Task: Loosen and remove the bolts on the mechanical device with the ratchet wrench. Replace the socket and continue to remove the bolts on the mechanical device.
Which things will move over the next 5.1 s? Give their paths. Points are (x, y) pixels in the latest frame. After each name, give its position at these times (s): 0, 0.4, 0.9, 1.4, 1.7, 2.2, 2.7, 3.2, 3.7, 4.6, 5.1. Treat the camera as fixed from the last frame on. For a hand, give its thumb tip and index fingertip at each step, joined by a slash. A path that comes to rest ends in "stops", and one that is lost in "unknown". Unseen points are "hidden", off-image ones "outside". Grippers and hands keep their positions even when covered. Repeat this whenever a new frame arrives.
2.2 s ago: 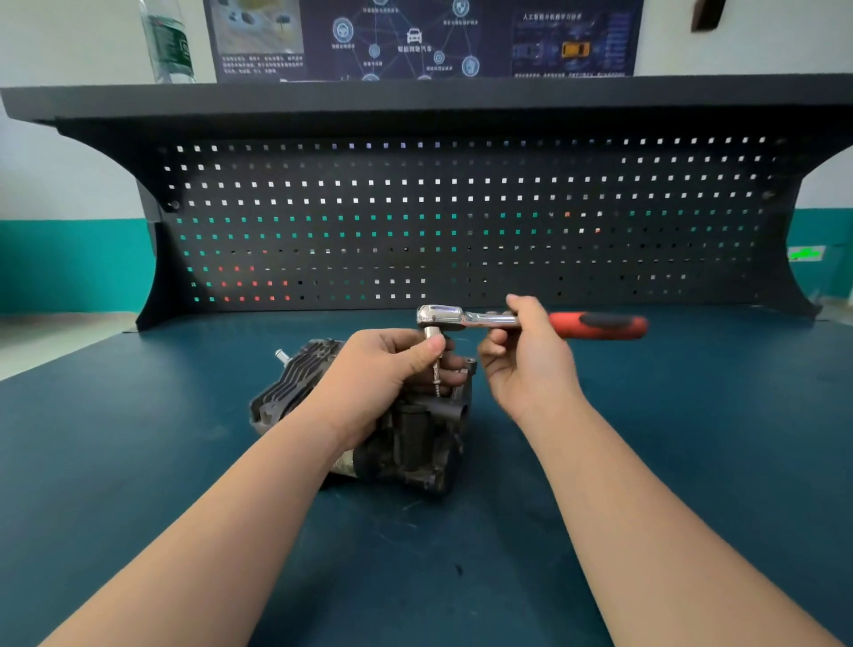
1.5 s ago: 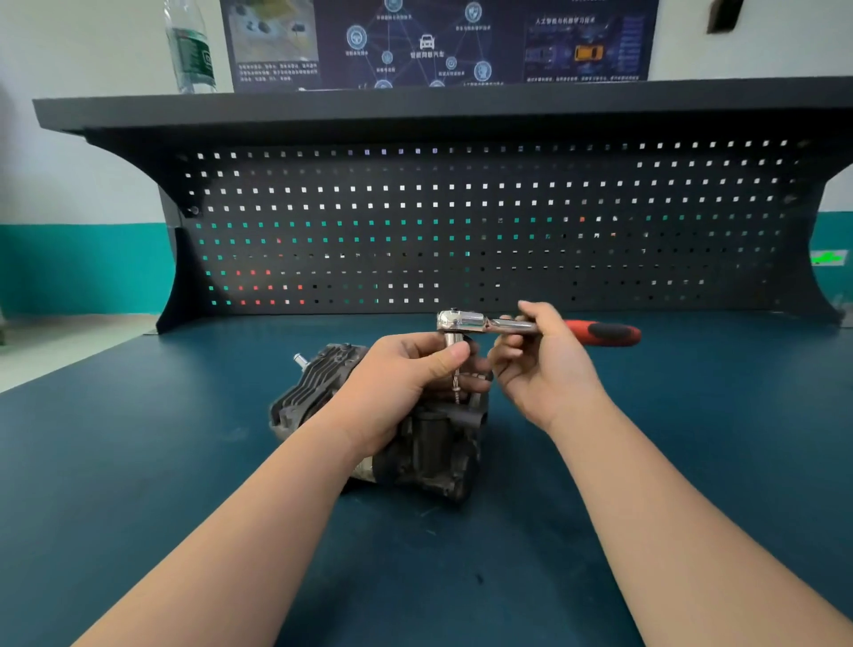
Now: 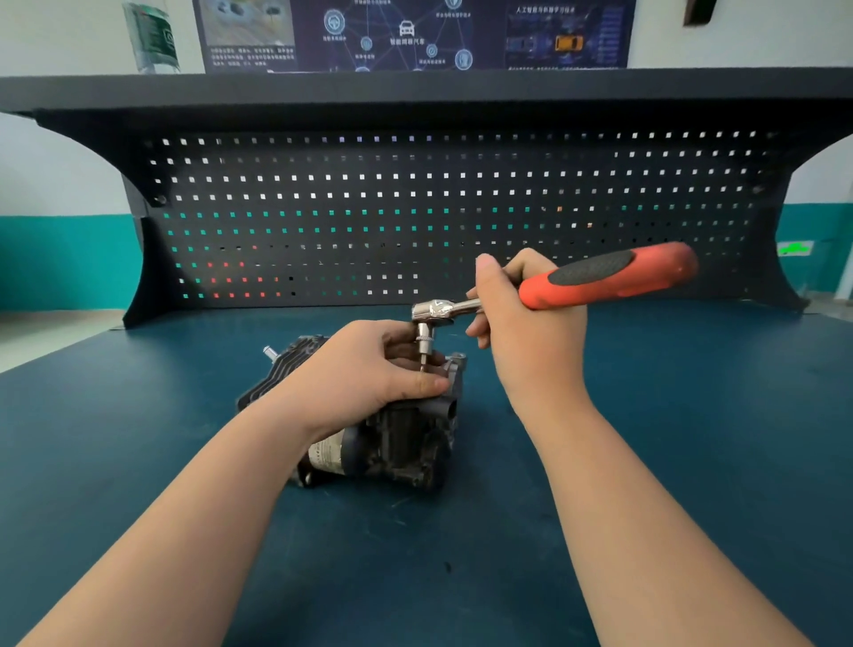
red-handled ratchet wrench: (533, 292) (559, 281) (615, 323) (584, 332) (510, 359) (496, 403) (483, 447) stops
black solenoid valve with connector: (429, 404) (429, 404) (462, 381) (461, 366) (407, 334) (376, 329) (412, 334) (539, 322) (525, 322) (511, 339) (511, 339)
chrome bit socket: (425, 341) (427, 329) (479, 314) (500, 357) hidden hidden hidden (476, 391) stops
small silver screw: hidden hidden hidden hidden hidden hidden hidden (364, 295) (438, 312) hidden hidden
left hand: (447, 386)/(448, 350) (443, 367)/(431, 339) (479, 342)/(472, 327) (449, 314)/(442, 336) (377, 282)/(394, 302) (373, 310)/(378, 299) (374, 276)/(396, 305) (341, 271)/(358, 292) (438, 317)/(438, 308) (376, 296)/(402, 308) (380, 306)/(399, 316)
right hand: (484, 257)/(501, 305) (505, 245)/(513, 287) (577, 288)/(578, 310) (555, 305)/(545, 326) (463, 346)/(475, 368) (475, 428)/(462, 395) (442, 283)/(430, 343) (551, 315)/(550, 332) (526, 314)/(543, 320) (535, 328)/(537, 337) (514, 343)/(518, 348)

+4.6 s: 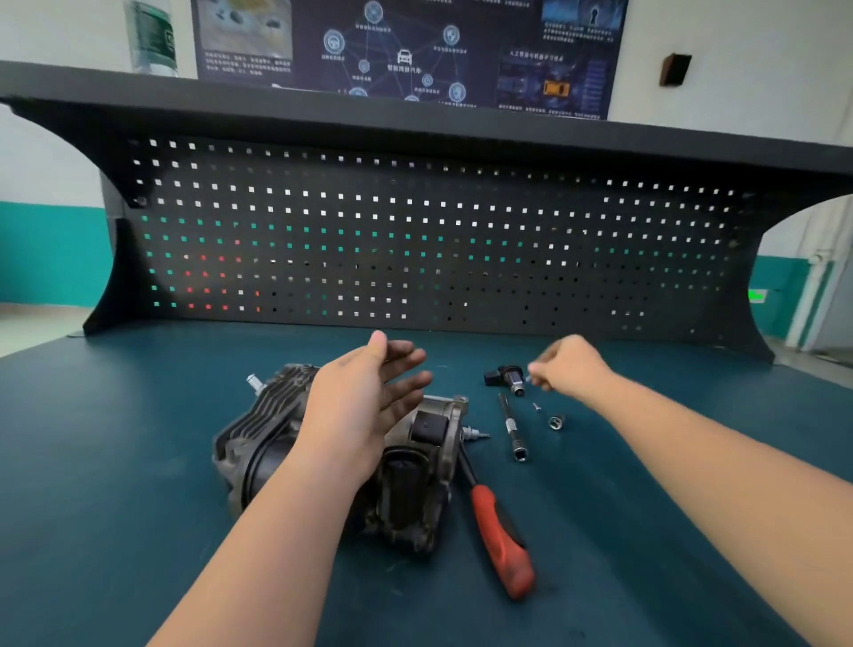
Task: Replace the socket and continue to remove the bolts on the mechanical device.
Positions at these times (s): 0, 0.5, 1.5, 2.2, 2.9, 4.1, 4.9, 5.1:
red-handled ratchet wrench: (484, 500) (484, 500) (518, 442) (592, 511) (626, 447) (588, 469) (572, 499) (570, 493)
chrome bit socket: (472, 435) (472, 435) hidden (500, 365) (463, 349) hidden (405, 383) (405, 384)
chrome extension bar: (512, 428) (512, 428) (512, 428) (512, 428) (512, 428) (473, 361) (419, 340) (420, 339)
left hand: (380, 332)/(408, 348) (382, 342)/(404, 355) (294, 336)/(319, 367) (512, 368)/(520, 373) (471, 351)/(482, 369) (474, 325)/(468, 357) (401, 306)/(407, 343) (403, 303)/(412, 342)
right hand: (533, 369)/(535, 378) (512, 384)/(515, 389) (497, 419)/(501, 412) (536, 346)/(528, 405) (602, 321)/(593, 352) (491, 403)/(520, 389) (556, 317)/(541, 375) (546, 316)/(537, 372)

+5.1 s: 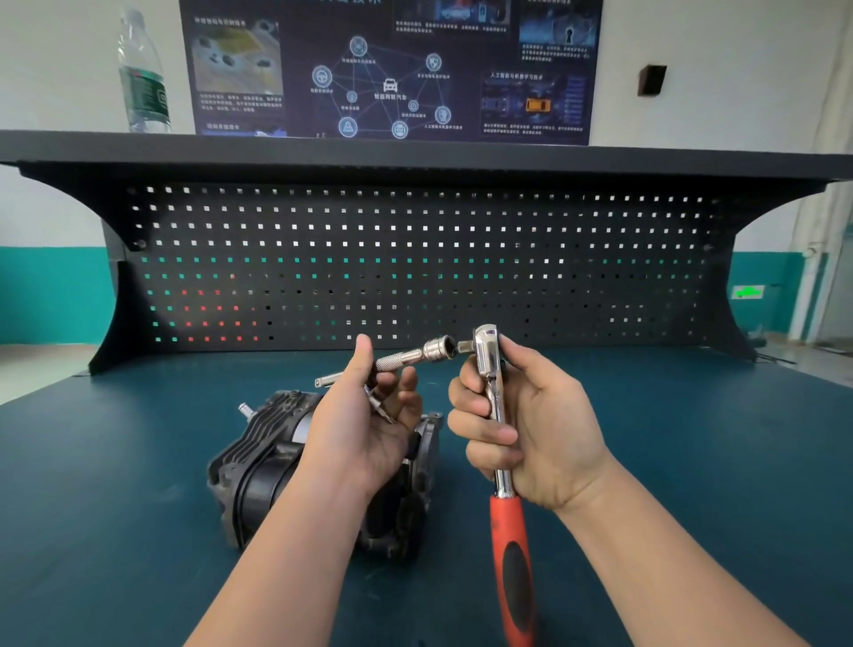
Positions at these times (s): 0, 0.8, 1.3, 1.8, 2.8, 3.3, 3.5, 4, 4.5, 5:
red-handled ratchet wrench: (505, 494) (509, 494) (508, 485) (621, 442) (642, 451) (626, 464) (615, 476) (556, 503) (559, 506) (564, 534)
black and silver air compressor: (321, 475) (321, 475) (321, 475) (321, 475) (321, 475) (321, 475) (321, 475) (332, 476) (333, 488) (324, 535)
chrome bit socket: (377, 404) (382, 415) (393, 406) (390, 365) (426, 377) (414, 370) (408, 342) (446, 413) (444, 430) hidden
chrome extension bar: (389, 363) (391, 372) (397, 364) (519, 339) (530, 357) (511, 356) (503, 350) (511, 426) (505, 442) (561, 456)
left hand: (371, 331)/(380, 367) (388, 339)/(383, 371) (395, 337)/(401, 365) (396, 370)/(411, 359) (434, 384)/(434, 390) (424, 370)/(437, 372) (344, 337)/(371, 335) (410, 516)/(383, 471) (405, 508)/(373, 484) (426, 520)/(380, 509)
right hand: (488, 338)/(479, 389) (475, 353)/(466, 401) (494, 330)/(482, 372) (580, 312)/(612, 354) (587, 327)/(606, 362) (558, 323)/(587, 354) (563, 331)/(586, 362) (552, 404)/(557, 439) (554, 433)/(573, 457) (411, 448)/(382, 455)

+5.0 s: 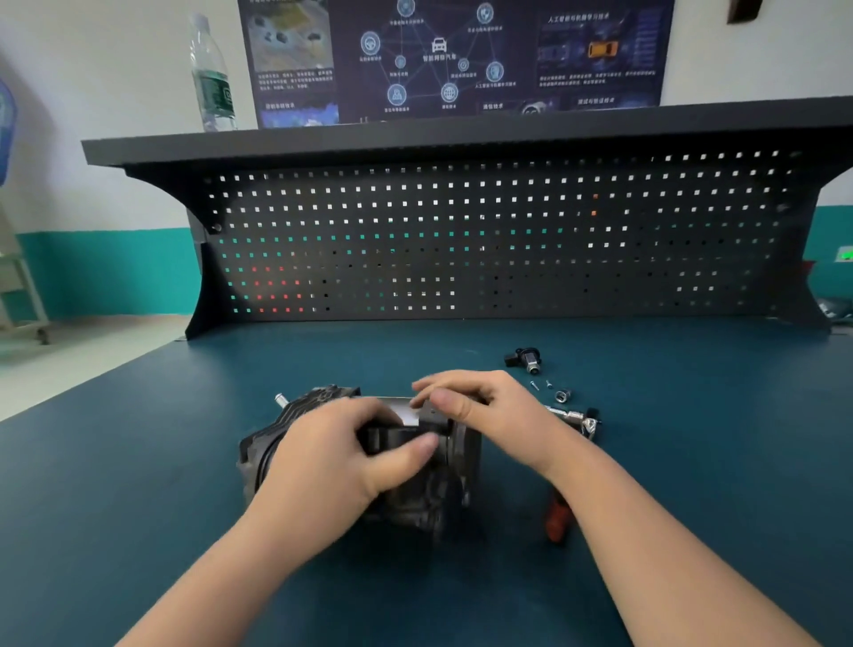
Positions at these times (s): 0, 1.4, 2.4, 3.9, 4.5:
red-handled ratchet wrench: (565, 483) (565, 483) (587, 441) (596, 432) (602, 431)
black and silver air compressor: (363, 460) (409, 389) (408, 387) (387, 392) (387, 392)
chrome extension bar: (564, 416) (564, 416) (537, 401) (502, 343) (501, 347)
left hand: (433, 448)/(404, 443) (392, 292)/(384, 303) (387, 349)/(365, 307) (476, 329)/(507, 358) (475, 337)/(506, 358)
right hand: (429, 398)/(409, 405) (451, 383)/(484, 325) (593, 429)/(587, 436) (572, 381)/(588, 423) (579, 381)/(603, 409)

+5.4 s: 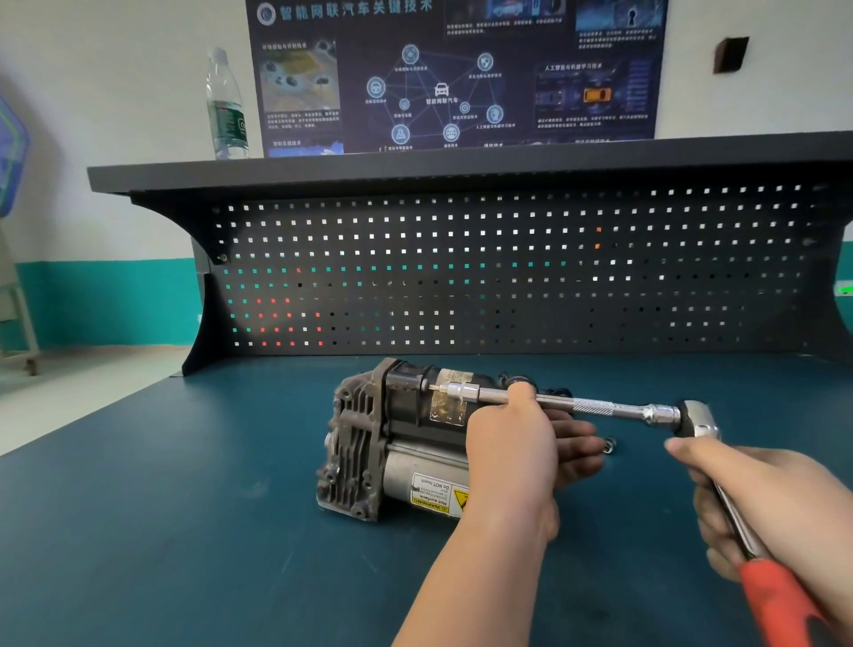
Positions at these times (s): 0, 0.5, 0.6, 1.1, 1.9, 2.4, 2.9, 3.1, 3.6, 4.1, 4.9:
red-handled ratchet wrench: (754, 554) (730, 569) (731, 583) (734, 615) (818, 461) (790, 474) (823, 475) (794, 545) outside (685, 309) (671, 340)
chrome bit socket: (457, 391) (455, 389) (452, 390) (457, 392) (450, 390) (446, 390) (450, 391) (450, 390) (486, 377) (451, 383) (447, 385)
chrome extension bar: (576, 404) (572, 405) (569, 410) (570, 417) (562, 416) (560, 418) (563, 416) (563, 419) (598, 402) (567, 399) (563, 404)
left hand: (527, 387)/(569, 414) (544, 392)/(590, 426) (602, 405)/(641, 456) (613, 412)/(644, 417) (599, 410)/(627, 420) (595, 411)/(625, 421) (599, 408)/(624, 415) (570, 377)/(582, 406) (620, 384)/(659, 401) (592, 382)/(618, 390) (581, 381)/(625, 396)
right hand: (660, 449)/(691, 501) (653, 446)/(673, 515) (647, 449)/(671, 528) (662, 447)/(669, 514) (672, 410)/(671, 410) (651, 438)/(641, 445) (657, 498)/(677, 464) (648, 471)/(662, 495) (792, 354)/(704, 411) (669, 291)/(645, 299) (648, 320)/(628, 328)

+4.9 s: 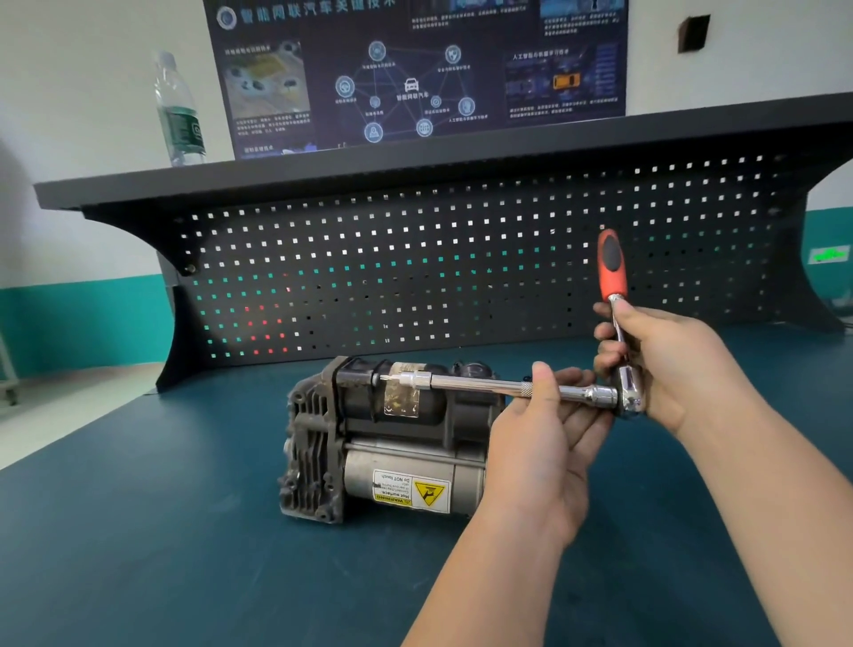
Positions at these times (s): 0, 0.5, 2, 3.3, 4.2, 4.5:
red-handled ratchet wrench: (617, 313) (620, 303) (600, 317) (612, 341) (619, 326) (634, 310)
left hand: (542, 364)/(586, 376) (542, 359)/(590, 369) (527, 359)/(534, 386) (588, 396)/(576, 404) (596, 412)/(575, 410) (590, 417)/(576, 421)
right hand: (607, 297)/(588, 307) (607, 283)/(588, 296) (584, 309)/(572, 314) (591, 322)/(581, 328) (606, 285)/(580, 295) (626, 273)/(593, 271)

